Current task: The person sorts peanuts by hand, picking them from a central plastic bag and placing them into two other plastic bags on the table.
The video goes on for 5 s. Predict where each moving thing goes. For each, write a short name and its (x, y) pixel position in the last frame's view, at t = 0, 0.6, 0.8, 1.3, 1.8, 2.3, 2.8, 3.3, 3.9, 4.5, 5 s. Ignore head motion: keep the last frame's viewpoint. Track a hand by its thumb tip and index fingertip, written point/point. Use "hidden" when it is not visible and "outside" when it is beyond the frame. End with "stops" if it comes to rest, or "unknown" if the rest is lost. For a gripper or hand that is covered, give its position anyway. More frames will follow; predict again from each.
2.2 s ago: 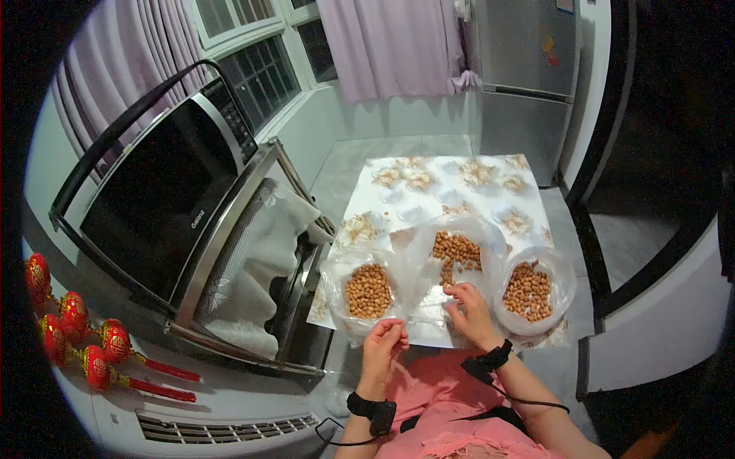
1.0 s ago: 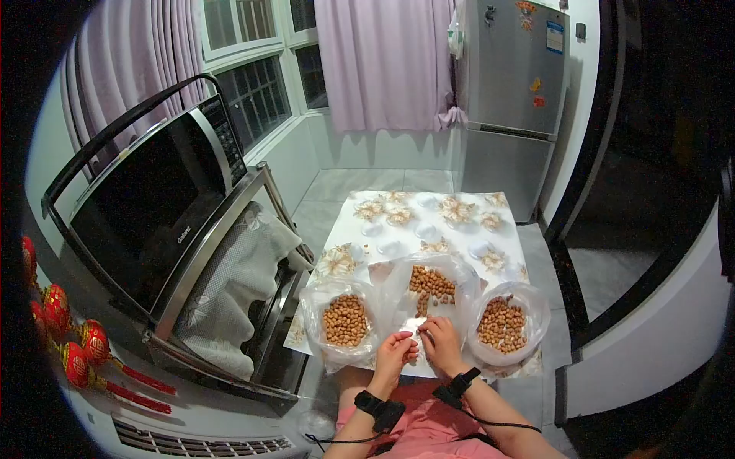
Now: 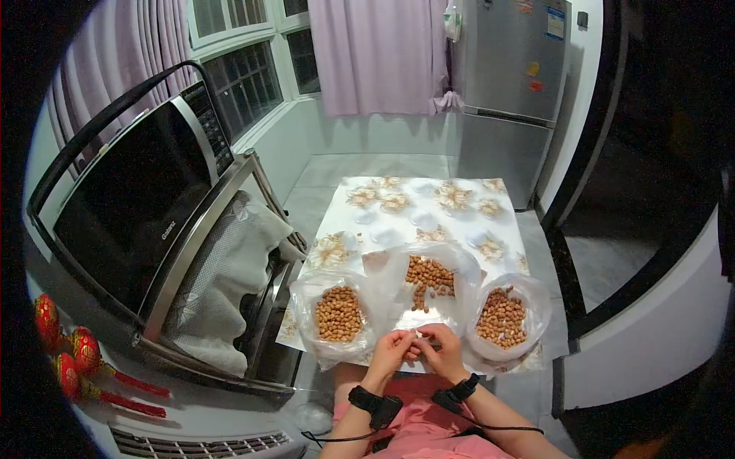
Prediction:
small brown peanut: (415, 334) (412, 335) (413, 335) (413, 335) (407, 335) (337, 312) hidden hidden hidden hidden hidden
left hand: (410, 333)/(416, 338) (408, 333)/(414, 338) (409, 332)/(416, 340) (410, 334)/(416, 340) (403, 335)/(408, 334) (335, 311)/(340, 312) (336, 315)/(338, 306) (336, 315)/(338, 309) (415, 333)/(418, 330) stops

